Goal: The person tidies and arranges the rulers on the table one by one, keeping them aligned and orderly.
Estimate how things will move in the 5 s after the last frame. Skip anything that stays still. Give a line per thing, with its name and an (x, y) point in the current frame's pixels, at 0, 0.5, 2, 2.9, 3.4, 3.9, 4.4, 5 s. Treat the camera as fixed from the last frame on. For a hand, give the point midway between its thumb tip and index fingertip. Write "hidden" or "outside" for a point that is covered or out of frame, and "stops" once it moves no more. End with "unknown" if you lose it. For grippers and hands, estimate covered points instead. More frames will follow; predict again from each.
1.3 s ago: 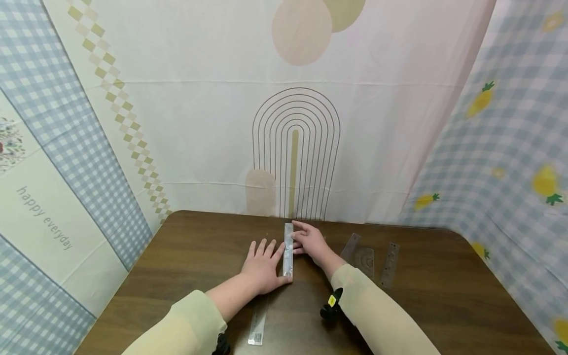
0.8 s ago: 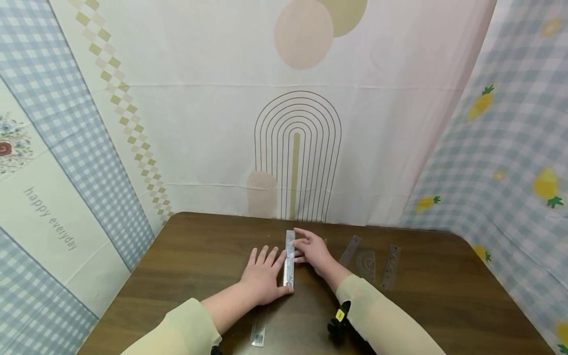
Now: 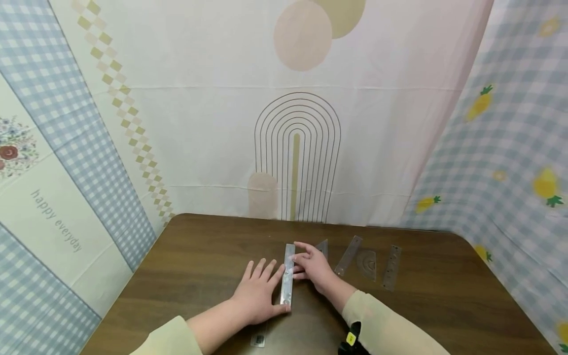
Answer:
clear straight plastic ruler: (288, 276) (288, 288) (282, 312) (280, 313) stops
left hand: (291, 286) (290, 298) (286, 320) stops
right hand: (296, 249) (295, 260) (289, 279) (287, 283) (286, 285) stops

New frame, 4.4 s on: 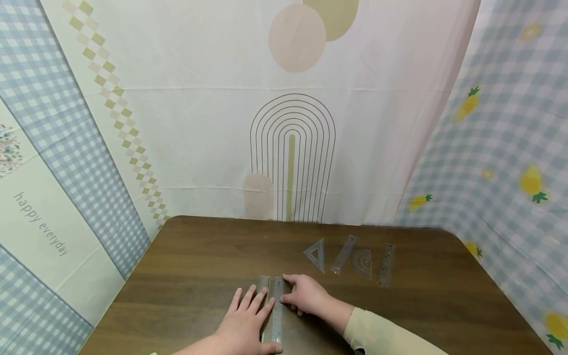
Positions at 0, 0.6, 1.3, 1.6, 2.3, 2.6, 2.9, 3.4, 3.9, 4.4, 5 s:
clear straight plastic ruler: (278, 313) (278, 313) (278, 313) (280, 313) (281, 313) (279, 324) stops
right hand: (283, 286) (283, 288) (283, 287) (283, 287) (283, 286) (285, 284) (289, 279) (299, 276) (313, 274) (328, 267) (339, 264)

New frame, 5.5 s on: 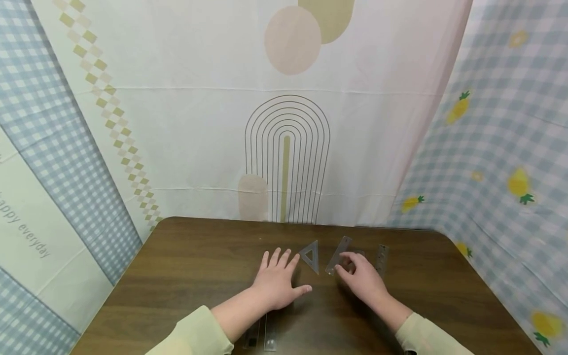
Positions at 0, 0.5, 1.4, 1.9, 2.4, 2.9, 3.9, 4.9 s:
right hand: (339, 261) (343, 255) (350, 245) (349, 241) (350, 240) (350, 241) (349, 241) (348, 233)

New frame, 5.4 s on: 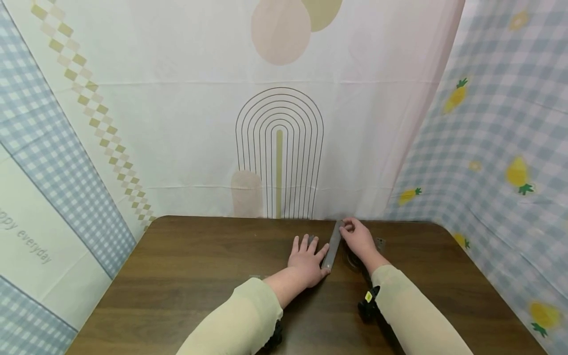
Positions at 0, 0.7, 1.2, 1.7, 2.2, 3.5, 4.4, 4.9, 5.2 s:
clear straight plastic ruler: (332, 247) (331, 245) (332, 246) (333, 248) (330, 250) (319, 261) (306, 279) (299, 291) (296, 298)
right hand: (343, 224) (340, 224) (339, 224) (340, 225) (336, 226) (325, 237) (311, 251) (304, 260) (301, 267)

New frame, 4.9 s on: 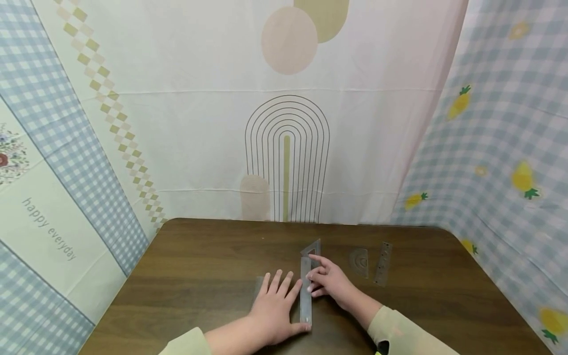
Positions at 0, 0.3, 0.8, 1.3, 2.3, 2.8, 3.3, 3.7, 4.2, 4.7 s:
clear straight plastic ruler: (305, 292) (303, 299) (300, 306) (298, 309) (293, 314) stops
left hand: (310, 302) (307, 310) (305, 316) unknown
right hand: (311, 263) (307, 269) (302, 276) (300, 278) (296, 286) stops

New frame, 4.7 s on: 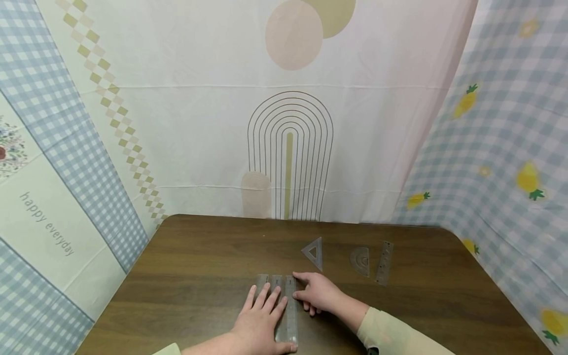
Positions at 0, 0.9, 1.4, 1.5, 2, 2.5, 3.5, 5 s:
right hand: (293, 284) (294, 284) (294, 284) (294, 283) (299, 280) (303, 277) (318, 274) (356, 266)

